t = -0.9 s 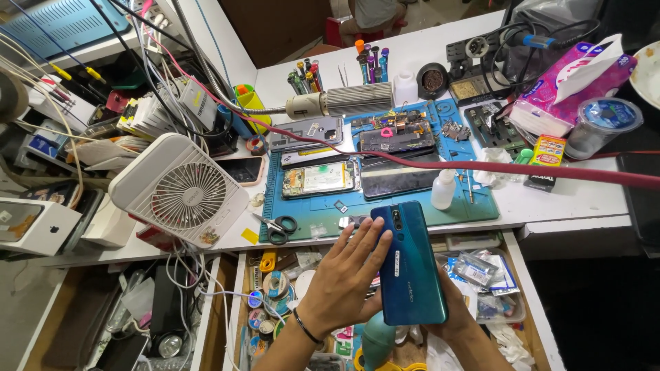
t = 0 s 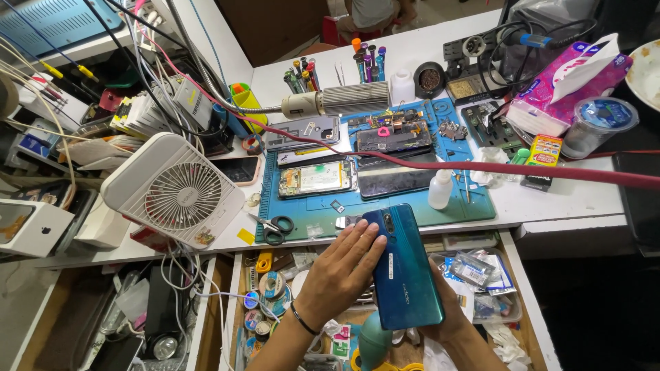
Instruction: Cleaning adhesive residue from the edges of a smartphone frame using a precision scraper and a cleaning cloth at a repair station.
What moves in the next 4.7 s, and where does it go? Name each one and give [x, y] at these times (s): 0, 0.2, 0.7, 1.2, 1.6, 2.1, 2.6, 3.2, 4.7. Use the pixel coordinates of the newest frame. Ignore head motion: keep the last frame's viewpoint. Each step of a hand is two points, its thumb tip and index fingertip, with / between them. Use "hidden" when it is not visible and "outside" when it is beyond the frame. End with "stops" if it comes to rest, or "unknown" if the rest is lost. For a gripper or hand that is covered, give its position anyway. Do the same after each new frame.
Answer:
teal-blue smartphone: [403, 267] [402, 267] [423, 260] [421, 254] [434, 245] [449, 245] [450, 246] [449, 248] [440, 256]
black-handled scraper: [352, 222] [352, 222] [352, 222] [352, 222] [352, 222] [352, 222] [352, 222] [364, 225] [328, 246]
left hand: [379, 266]/[386, 241] [373, 258]/[384, 243] [364, 279]/[352, 220] [353, 273]/[353, 240] [331, 283]/[336, 264] [370, 289]/[363, 287] [369, 287]/[363, 293] [367, 228]/[364, 220] [371, 232]/[374, 232]
right hand: [430, 261]/[387, 259] [429, 261]/[386, 265] [447, 255]/[388, 254] [445, 246]/[386, 252] [459, 240]/[403, 234] [470, 249]/[418, 237] [467, 248]/[419, 236] [469, 252]/[418, 241] [457, 252]/[405, 255]

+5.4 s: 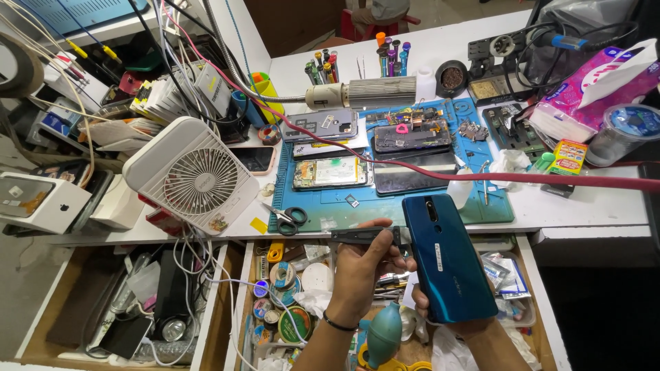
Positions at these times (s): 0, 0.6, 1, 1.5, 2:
teal-blue smartphone: [449, 258] [428, 264] [428, 265] [426, 266] [453, 257]
black-handled scraper: [368, 236] [347, 229] [345, 224] [344, 224] [322, 218]
left hand: [387, 234]/[391, 224] [366, 224]/[374, 224] [362, 219]/[373, 223] [361, 218]/[372, 223] [341, 213]/[346, 218]

